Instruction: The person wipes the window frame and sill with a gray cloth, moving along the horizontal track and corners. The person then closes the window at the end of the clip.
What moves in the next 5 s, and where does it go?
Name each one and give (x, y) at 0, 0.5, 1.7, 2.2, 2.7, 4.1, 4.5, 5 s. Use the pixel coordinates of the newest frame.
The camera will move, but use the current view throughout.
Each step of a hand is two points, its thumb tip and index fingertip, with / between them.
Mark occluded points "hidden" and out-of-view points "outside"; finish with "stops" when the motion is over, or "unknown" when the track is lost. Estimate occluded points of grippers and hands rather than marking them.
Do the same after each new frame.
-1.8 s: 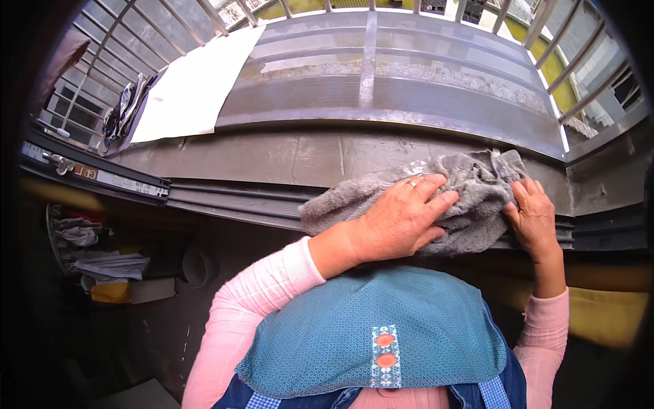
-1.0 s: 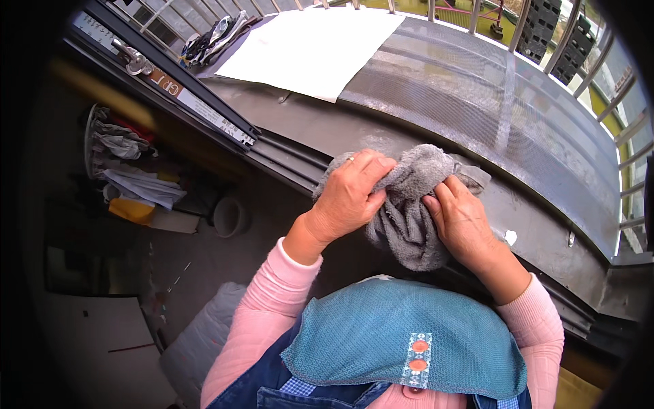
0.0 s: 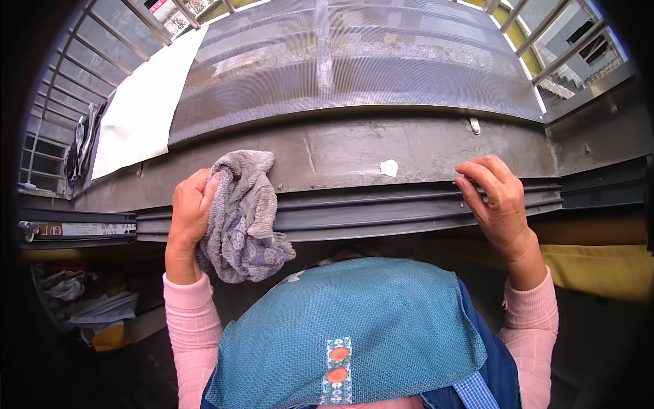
gray cloth: (243, 217) (251, 217) (273, 217) (413, 198) (541, 139) (406, 122) (237, 200) (197, 276)
left hand: (218, 175)/(218, 177) (217, 171)/(212, 177) (262, 163)/(252, 168) (442, 152)/(432, 155) unknown
right hand: (460, 179)/(464, 171) (391, 176)/(396, 155) (521, 204)/(538, 180) (514, 215)/(531, 189) (536, 221)/(565, 142) (406, 145)/(415, 140) (265, 239)/(251, 215) (380, 207)/(381, 191)

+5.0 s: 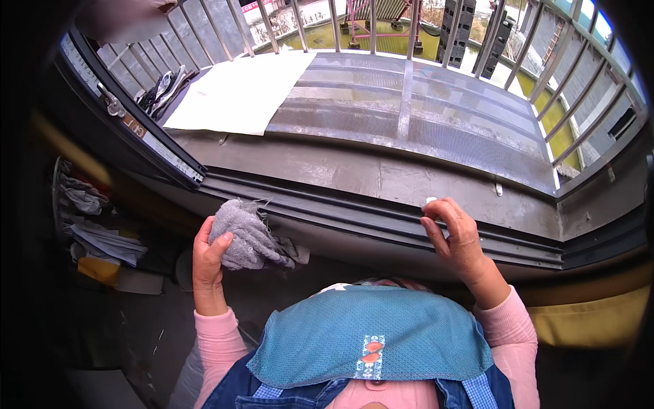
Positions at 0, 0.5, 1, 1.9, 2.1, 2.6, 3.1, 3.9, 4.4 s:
gray cloth: (248, 237) (261, 106) (321, 122) (493, 189) (542, 219) (538, 150) (458, 194) (415, 178) (268, 233)
left hand: (226, 230)/(226, 214) (244, 54)/(247, 44) (341, 106)/(333, 82) (507, 180)/(511, 165) (548, 213)/(550, 200) (578, 139)/(560, 112) (383, 181)/(371, 157) (401, 173)/(405, 156) (186, 202)/(185, 179)
right hand: (422, 222)/(426, 210) (488, 233)/(499, 218) (480, 234)/(493, 218) (472, 244)/(480, 234) (473, 246)/(479, 235) (536, 172)/(537, 156) (557, 216)/(560, 202) (430, 191)/(434, 187) (367, 246)/(381, 224)

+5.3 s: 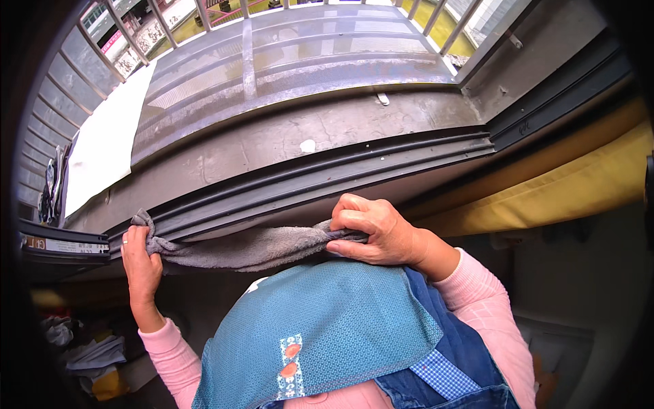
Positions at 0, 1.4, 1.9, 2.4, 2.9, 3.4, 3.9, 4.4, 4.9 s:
gray cloth: (250, 248) (381, 191) (342, 213) (205, 237) (202, 258) (223, 210) (184, 264) (166, 288) (187, 247)
left hand: (146, 253)/(145, 230) (289, 217)/(279, 179) (272, 219)/(270, 201) (103, 252)/(99, 241) (120, 259)/(116, 239) (215, 242)/(205, 210) (185, 283)/(175, 269) (130, 319)/(127, 316) (119, 240)/(107, 222)
right hand: (331, 249)/(335, 233) (504, 146)/(512, 136) (471, 137)/(477, 129) (368, 184)/(374, 150) (280, 211)/(242, 194) (252, 218)/(216, 199) (194, 274)/(169, 264) (196, 265)/(184, 265) (223, 232)/(191, 215)

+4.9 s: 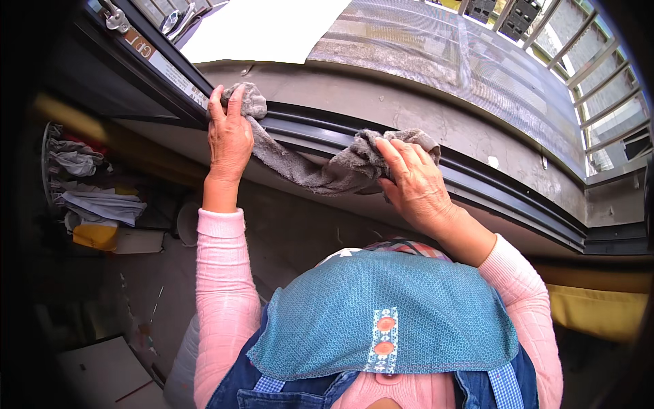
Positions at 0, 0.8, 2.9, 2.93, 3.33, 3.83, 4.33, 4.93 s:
gray cloth: (332, 169) (304, 183) (358, 191) (359, 190) (360, 192) (368, 199) (357, 192) (345, 188)
left hand: (241, 114)/(243, 89) (277, 186)/(269, 162) (217, 136)/(219, 126) (218, 137)/(218, 126) (223, 134)/(220, 126) (263, 140)/(262, 129) (224, 134)/(220, 129) (239, 137)/(242, 127)
right hand: (384, 181)/(374, 144) (337, 227)/(325, 217) (453, 214)/(452, 200) (453, 213)/(452, 201) (455, 214)/(453, 206) (453, 211)/(452, 201) (454, 213)/(453, 205) (450, 217)/(450, 204)

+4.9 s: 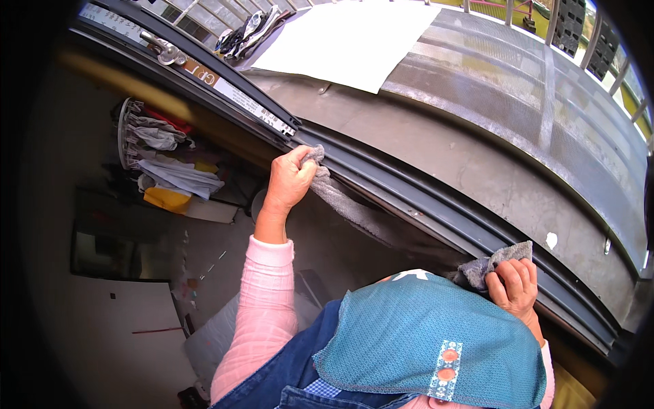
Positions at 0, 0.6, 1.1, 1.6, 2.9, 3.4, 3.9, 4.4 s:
gray cloth: (393, 233) (396, 228) (404, 236) (408, 238) (404, 236) (405, 236) (451, 267) (510, 308)
left hand: (307, 159)/(312, 149) (276, 134)/(269, 127) (285, 141)/(289, 132) (294, 135)/(291, 131) (277, 149)/(280, 142) (293, 150)/(299, 147) (347, 183)/(357, 179) (414, 222)/(427, 220)
right hand: (488, 285)/(490, 275) (487, 289)/(486, 281) (487, 288)/(486, 282) (487, 288)/(485, 281) (488, 281)/(487, 276) (487, 286)/(488, 275) (485, 288)/(487, 278) (536, 323)/(545, 324)

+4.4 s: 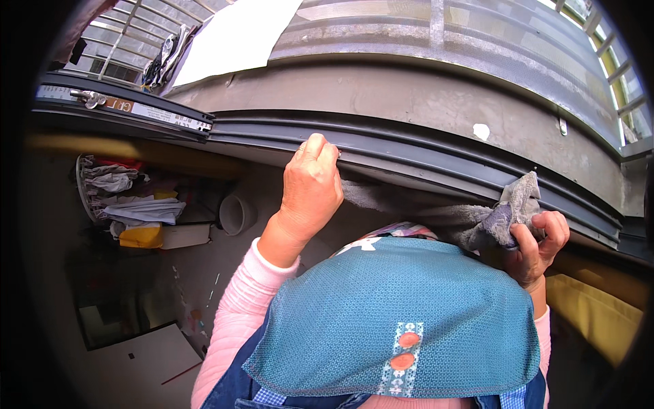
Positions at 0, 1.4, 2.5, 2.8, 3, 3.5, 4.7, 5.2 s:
gray cloth: (460, 217) (542, 253) (527, 234) (528, 235) (535, 236) (524, 229) (409, 192) (390, 182)
left hand: (324, 160)/(334, 153) (334, 157)/(343, 153) (332, 160)/(341, 155) (330, 159)/(340, 152) (330, 159)/(340, 152) (336, 162)/(348, 155) (356, 182)/(359, 159) (359, 176)/(362, 158)
right hand: (506, 229)/(515, 225) (602, 283)/(606, 265) (576, 255)/(595, 229) (573, 252)/(593, 229) (597, 253)/(611, 239) (605, 252)/(612, 238) (461, 209)/(457, 176) (416, 203)/(406, 163)

